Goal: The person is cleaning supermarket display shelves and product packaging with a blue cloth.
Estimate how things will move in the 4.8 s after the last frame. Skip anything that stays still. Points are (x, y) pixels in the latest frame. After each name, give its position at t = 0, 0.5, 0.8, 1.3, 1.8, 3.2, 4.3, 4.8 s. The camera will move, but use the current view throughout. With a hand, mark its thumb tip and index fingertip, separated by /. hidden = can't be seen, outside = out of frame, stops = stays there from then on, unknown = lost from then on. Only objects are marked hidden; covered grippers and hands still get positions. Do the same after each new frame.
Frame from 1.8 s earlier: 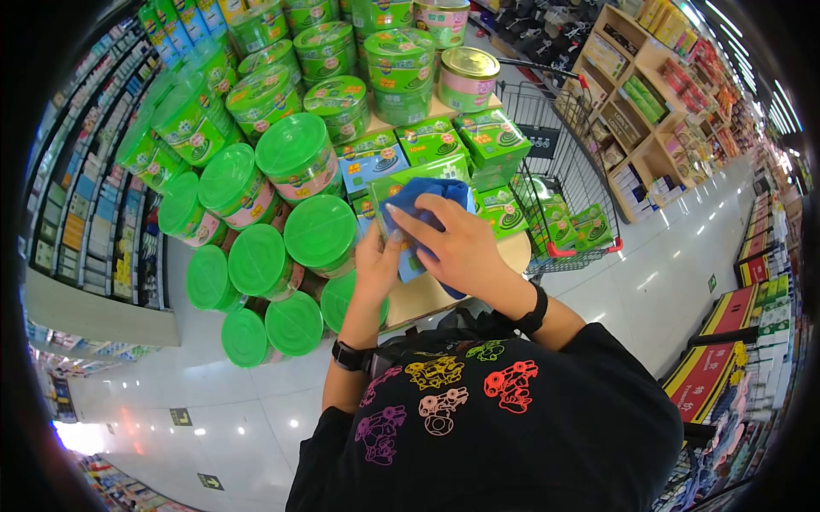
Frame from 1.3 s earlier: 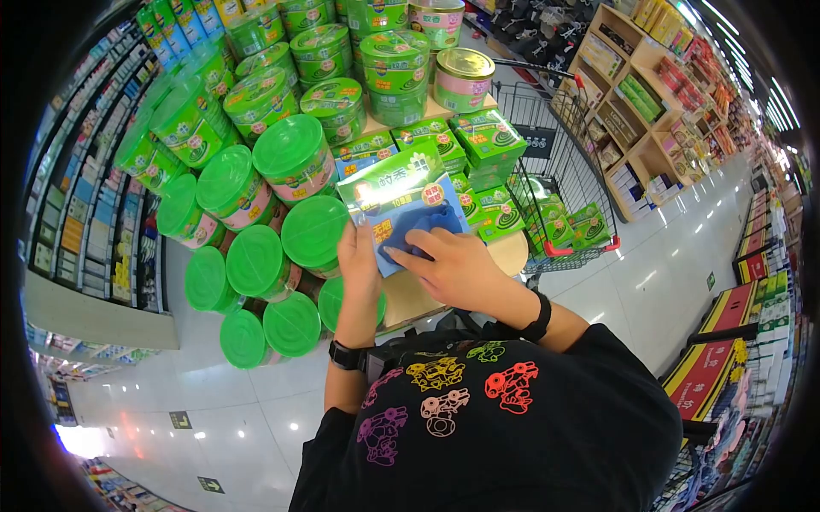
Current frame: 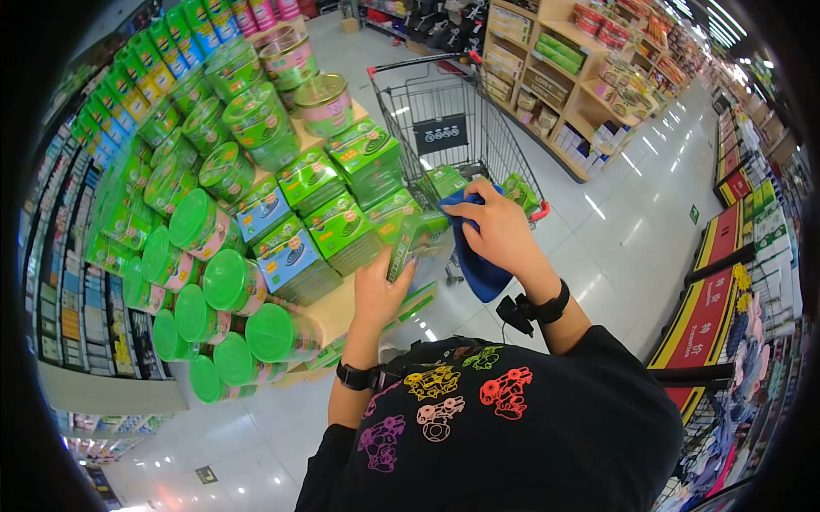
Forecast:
blue cleaning cloth: (477, 253) (590, 269) (614, 276) (576, 237) (543, 166) (490, 171) (493, 179) (419, 226)
blue and green mosquito coil box: (418, 247) (505, 247) (529, 242) (555, 200) (517, 156) (458, 162) (443, 173) (443, 173)
left hand: (412, 262)/(402, 246) (465, 252)/(477, 246) (491, 241)/(509, 238) (525, 194)/(538, 197) (519, 151)/(531, 152) (448, 172)/(446, 176) (426, 216)/(425, 218) (335, 242)/(342, 262)
right hand: (469, 223)/(454, 212) (593, 241)/(583, 217) (612, 262)/(612, 241) (588, 193)/(579, 183) (545, 161)/(550, 142) (469, 160)/(471, 166) (474, 172)/(475, 172) (388, 214)/(394, 219)

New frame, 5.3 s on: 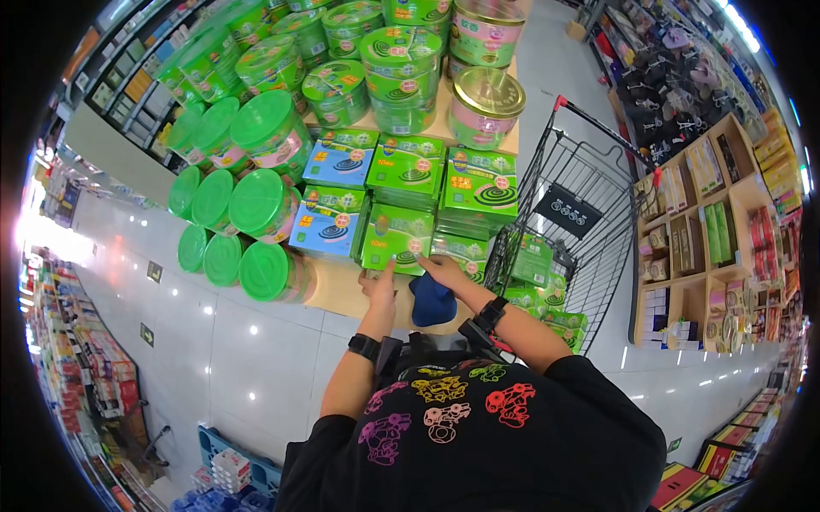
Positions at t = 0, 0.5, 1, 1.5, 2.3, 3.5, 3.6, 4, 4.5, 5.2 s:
blue cleaning cloth: (432, 301) (455, 314) (560, 318) (615, 295) (623, 280) (639, 305) (641, 324) (644, 338) (627, 360) (613, 391)
green mosquito coil box: (397, 239) (420, 263) (481, 271) (554, 284) (584, 288) (573, 342) (578, 344) (574, 343) (593, 357) (628, 376)
left hand: (392, 261)/(366, 269) (397, 272)/(374, 272) (458, 257)/(479, 254) (580, 261)/(596, 256) (597, 269)/(612, 258) (576, 317)/(579, 313) (584, 321)/(583, 313) (590, 323)/(585, 317) (598, 333)/(591, 345) (643, 336)/(632, 354)
right hand: (419, 256)/(425, 269) (441, 281)/(451, 282) (559, 284)/(558, 283) (608, 313)/(629, 272) (612, 305)/(623, 275) (640, 325)/(639, 311) (645, 339)/(641, 327) (643, 336)/(645, 321) (629, 348)/(631, 333) (618, 379)/(611, 375)

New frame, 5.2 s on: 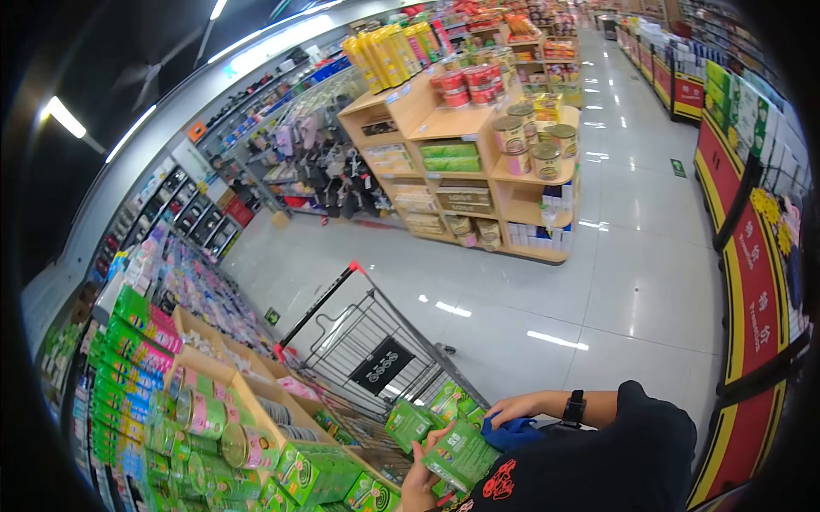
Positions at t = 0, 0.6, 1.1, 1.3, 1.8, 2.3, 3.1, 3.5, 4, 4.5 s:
blue cleaning cloth: (510, 433) (518, 425) (496, 392) (492, 375) (468, 386) (489, 450) (465, 469) (469, 465) (429, 482) outside
green mosquito coil box: (460, 454) (466, 445) (456, 437) (436, 415) (428, 408) (458, 432) (423, 464) (421, 462) (413, 476) (413, 476)
left hand: (413, 437)/(451, 430) (434, 432)/(445, 425) (424, 446)/(431, 420) (415, 442)/(412, 415) (406, 435)/(397, 407) (446, 449)/(438, 439) (431, 469)/(420, 473) (433, 467)/(419, 472) (382, 493)/(387, 491) outside
right hand: (494, 430)/(489, 434) (498, 418)/(489, 421) (492, 369)/(483, 368) (492, 362)/(481, 351) (475, 378)/(458, 363) (463, 423)/(464, 428) (436, 467)/(436, 456) (443, 466)/(439, 455) (402, 481)/(404, 475) outside

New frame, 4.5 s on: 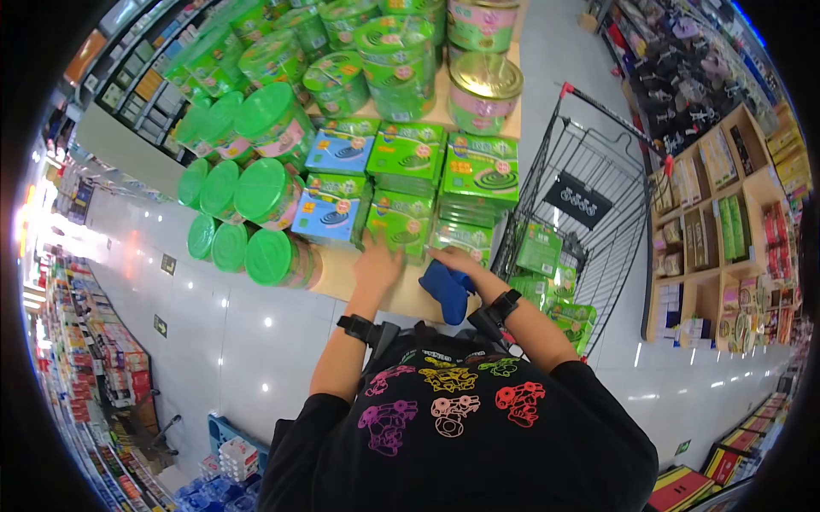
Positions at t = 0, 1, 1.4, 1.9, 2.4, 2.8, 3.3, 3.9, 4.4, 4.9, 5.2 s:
blue cleaning cloth: (447, 289) (451, 294) (476, 316) (534, 261) (455, 257) (450, 249) (450, 251) (477, 237) (511, 271) (580, 331) (638, 364)
green mosquito coil box: (398, 224) (404, 233) (418, 246) (426, 225) (453, 211) (477, 233) (473, 244) (451, 242) (476, 245) (547, 282) (587, 298)
left hand: (400, 252)/(377, 228) (403, 253)/(375, 229) (391, 251)/(396, 247) (401, 238)/(410, 226) (420, 238)/(434, 232) (431, 249)/(449, 246) (451, 271)/(455, 256) (447, 266)/(454, 254) (430, 253)/(450, 241) (528, 274)/(546, 284) (583, 304)/(589, 291)
right hand: (426, 251)/(437, 266) (427, 260)/(426, 272) (449, 284)/(450, 296) (558, 223)/(546, 213) (464, 280)/(450, 239) (457, 276)/(434, 247) (456, 274)/(444, 248) (475, 263)/(473, 243) (461, 297)/(455, 280) (519, 355)/(518, 345) (604, 359)/(609, 350)

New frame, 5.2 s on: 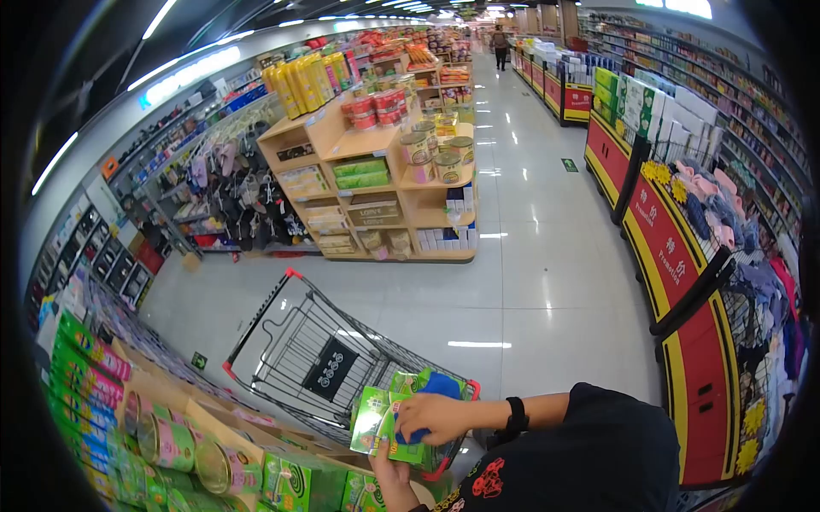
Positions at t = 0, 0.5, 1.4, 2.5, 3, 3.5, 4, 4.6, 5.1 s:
blue cleaning cloth: (433, 394) (412, 408) (438, 339) (417, 321) (422, 306) (427, 311) (421, 336) (410, 331) (420, 324)
green mosquito coil box: (386, 425) (383, 383) (402, 362) (419, 359) (423, 344) (417, 339) (374, 343) (370, 360) (366, 358)
left hand: (386, 439)/(378, 425) (376, 400)/(382, 389) (386, 367)/(399, 355) (401, 348)/(399, 337) (408, 337)/(402, 319) (405, 335)/(393, 312) (361, 356)/(362, 336) (344, 368)/(355, 349) (336, 371)/(351, 339)
right hand: (423, 438)/(412, 439) (425, 415)/(406, 412) (422, 333)/(407, 323) (423, 321)/(408, 310) (434, 316)/(419, 308) (424, 309)/(410, 301) (428, 340)/(416, 337) (421, 343)/(411, 336) (421, 328)/(411, 320)

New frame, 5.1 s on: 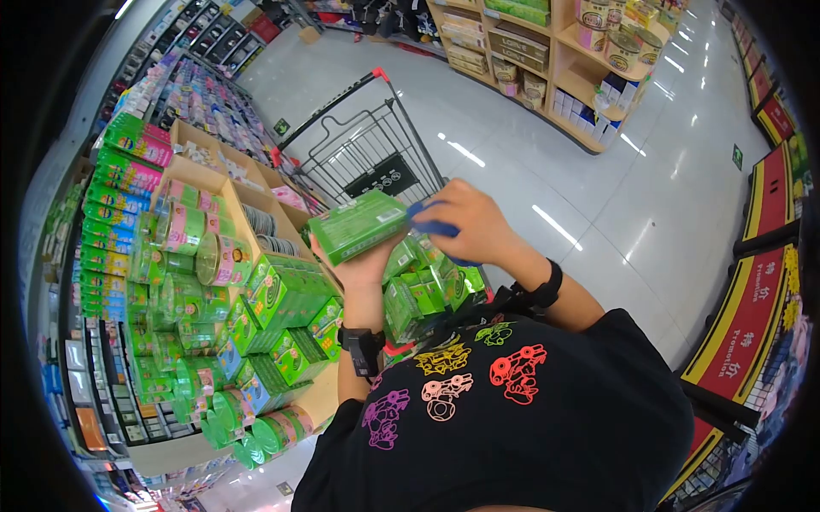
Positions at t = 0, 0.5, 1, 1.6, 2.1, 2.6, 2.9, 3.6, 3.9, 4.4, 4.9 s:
blue cleaning cloth: (437, 228) (456, 233) (461, 235) (469, 238) (469, 244) (455, 244) (455, 214) (477, 300) (466, 292) (435, 270) (412, 265)
green mosquito coil box: (360, 227) hidden hidden (376, 228) (375, 243) (426, 258) (425, 250) (414, 290) (408, 291) (393, 263) (379, 251)
right hand: (437, 233)/(427, 217) (441, 202)/(434, 191) (447, 206)/(438, 194) (451, 224)/(441, 210) (454, 230)/(443, 214) (458, 243)/(433, 233) (459, 225)/(440, 211) (446, 291)/(436, 287) (431, 274)/(428, 284) (407, 257)/(414, 264) (386, 250)/(397, 248)

